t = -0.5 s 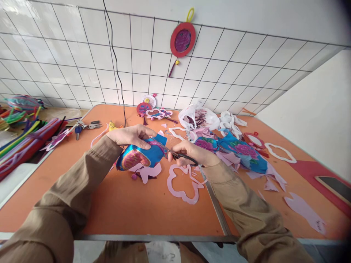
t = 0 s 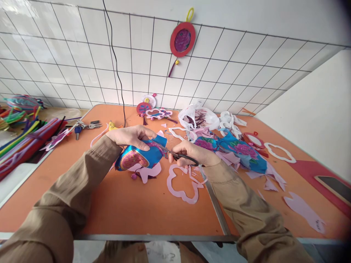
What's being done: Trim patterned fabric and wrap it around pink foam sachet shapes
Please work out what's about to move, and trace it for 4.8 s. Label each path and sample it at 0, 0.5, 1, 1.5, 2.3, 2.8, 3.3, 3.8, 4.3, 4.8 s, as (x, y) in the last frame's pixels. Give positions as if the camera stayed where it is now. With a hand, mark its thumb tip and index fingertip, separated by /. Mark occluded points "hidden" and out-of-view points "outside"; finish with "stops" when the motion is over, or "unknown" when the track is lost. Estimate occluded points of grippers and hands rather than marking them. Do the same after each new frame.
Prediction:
blue patterned fabric piece with round motif: (139, 156) (138, 158) (138, 158) (140, 159) (142, 160) (146, 155) (136, 146) (135, 141) (154, 138) (164, 142)
black-handled scissors: (173, 153) (173, 155) (173, 155) (173, 155) (171, 156) (185, 144) (177, 135) (196, 128) (183, 130) (185, 131)
left hand: (151, 152)/(163, 148) (150, 155)/(164, 151) (150, 155)/(164, 149) (150, 155)/(163, 148) (152, 158)/(168, 150) (159, 150)/(166, 143) (148, 132)/(150, 129) (146, 125)/(148, 121) (157, 126)/(161, 112) (161, 128)/(165, 126)
right hand: (173, 166)/(172, 163) (173, 168)/(175, 166) (175, 170)/(174, 166) (174, 170)/(173, 165) (172, 173)/(171, 166) (187, 159)/(179, 155) (177, 135)/(169, 139) (191, 119)/(190, 129) (174, 132)/(172, 128) (172, 139)/(173, 130)

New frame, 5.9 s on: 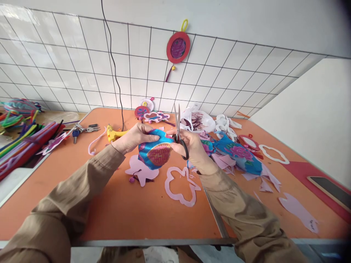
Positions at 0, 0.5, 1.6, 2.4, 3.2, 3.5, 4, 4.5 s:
blue patterned fabric piece with round motif: (156, 150) (149, 141) (146, 141) (148, 141) (148, 141) (148, 141) (147, 141) (143, 142)
black-handled scissors: (178, 135) (175, 139) (173, 143) stops
left hand: (162, 139)/(162, 138) (156, 130)/(156, 132) (153, 127)/(151, 131) stops
right hand: (167, 145)/(167, 137) (174, 144)/(165, 143) (175, 153)/(161, 148) (175, 152)/(162, 148) (173, 152)/(165, 150) (168, 151)/(165, 149) (167, 152)/(166, 149) (166, 154)/(167, 151)

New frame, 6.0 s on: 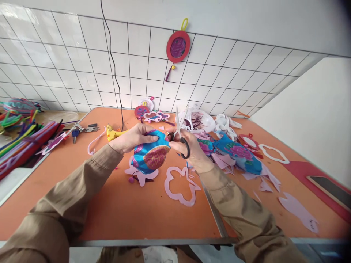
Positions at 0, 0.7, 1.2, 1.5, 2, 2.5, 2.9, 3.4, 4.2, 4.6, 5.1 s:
blue patterned fabric piece with round motif: (151, 153) (158, 147) (147, 146) (146, 149) (145, 150) (145, 151) (145, 152) (144, 152) (144, 151) (146, 140) (149, 133)
black-handled scissors: (179, 136) (180, 134) (181, 135) (179, 143) (177, 146) (176, 146) (176, 146) (176, 146) (178, 142) (179, 156) (179, 155)
left hand: (163, 140)/(162, 141) (162, 140)/(158, 140) (157, 132)/(153, 136) (157, 134)/(152, 138) (158, 136)/(155, 140) (158, 138)/(157, 140) (157, 138)/(157, 140) (156, 139)/(156, 139) (155, 137)/(149, 138) (151, 126)/(149, 128) (150, 123)/(148, 127)
right hand: (168, 143)/(166, 133) (168, 141)/(170, 137) (175, 144)/(167, 136) (182, 153)/(165, 147) (180, 156)/(164, 151) (179, 157)/(168, 156) (178, 156)/(165, 153) (176, 157)/(167, 154) (169, 151)/(171, 147) (178, 165)/(178, 154) (178, 163)/(179, 154)

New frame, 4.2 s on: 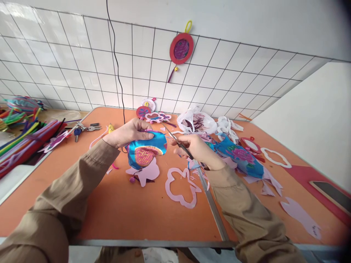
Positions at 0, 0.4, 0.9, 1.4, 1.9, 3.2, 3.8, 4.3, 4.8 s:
blue patterned fabric piece with round motif: (146, 151) (148, 140) (151, 133) (156, 138) (139, 169) (137, 170) (137, 171) (134, 156) (143, 156)
black-handled scissors: (179, 143) (180, 157) (180, 156) (179, 155) (180, 154) (178, 154) (175, 152) (173, 155) (175, 157)
pink foam sachet shape with tassel: (145, 172) (145, 172) (145, 172) (145, 172) (145, 172) (152, 170) (152, 173) (155, 159) (164, 154)
left hand: (157, 137)/(151, 138) (154, 126)/(151, 128) (153, 123)/(150, 128) (150, 119)/(154, 119) (154, 151)/(153, 154) (145, 161)/(148, 154) (145, 158)/(144, 156) (141, 147)/(136, 144) (150, 142)/(145, 139)
right hand: (170, 152)/(172, 148) (179, 166)/(179, 155) (179, 165)/(180, 155) (176, 162)/(179, 155) (179, 162)/(179, 154) (178, 162)/(179, 155) (174, 158)/(176, 153) (179, 162)/(173, 156) (160, 151)/(167, 154)

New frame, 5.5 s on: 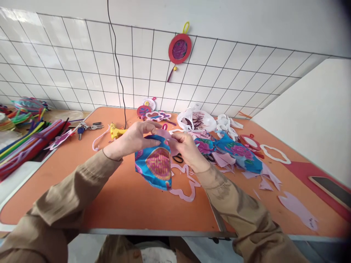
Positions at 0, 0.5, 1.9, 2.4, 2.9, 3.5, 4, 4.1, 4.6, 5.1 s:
blue patterned fabric piece with round motif: (155, 163) (156, 152) (162, 147) (162, 148) (160, 146) (158, 142) (156, 143) (156, 143) (157, 146) (162, 143)
pink foam sachet shape with tassel: (167, 143) (170, 145) (167, 137) (167, 138) (167, 138) (166, 136) (166, 138) (166, 138) (166, 140) (162, 138)
left hand: (161, 144)/(157, 140) (163, 140)/(154, 138) (163, 136)/(150, 143) unknown
right hand: (164, 140)/(175, 147) (165, 137)/(168, 144) (169, 135)/(172, 142) (167, 136)/(171, 143) (166, 140)/(167, 139) (165, 139)/(174, 145) (161, 146)/(160, 144) (161, 146)/(159, 144) (160, 145)/(159, 143) (164, 142)/(165, 142)

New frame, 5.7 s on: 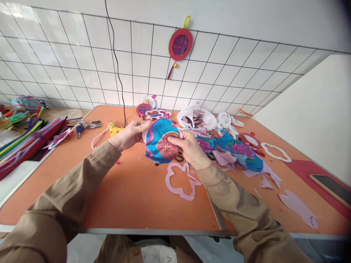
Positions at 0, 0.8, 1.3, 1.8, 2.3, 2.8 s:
left hand: (154, 124)/(154, 132) (164, 136)/(158, 139) (162, 140)/(160, 139) (163, 144)/(161, 143) (162, 133)/(159, 137) (155, 126)/(150, 132)
right hand: (166, 138)/(167, 139) (167, 136)/(170, 138) (169, 135)/(170, 137) (171, 133)/(172, 133) (163, 142)/(166, 142) (163, 139)/(170, 146)

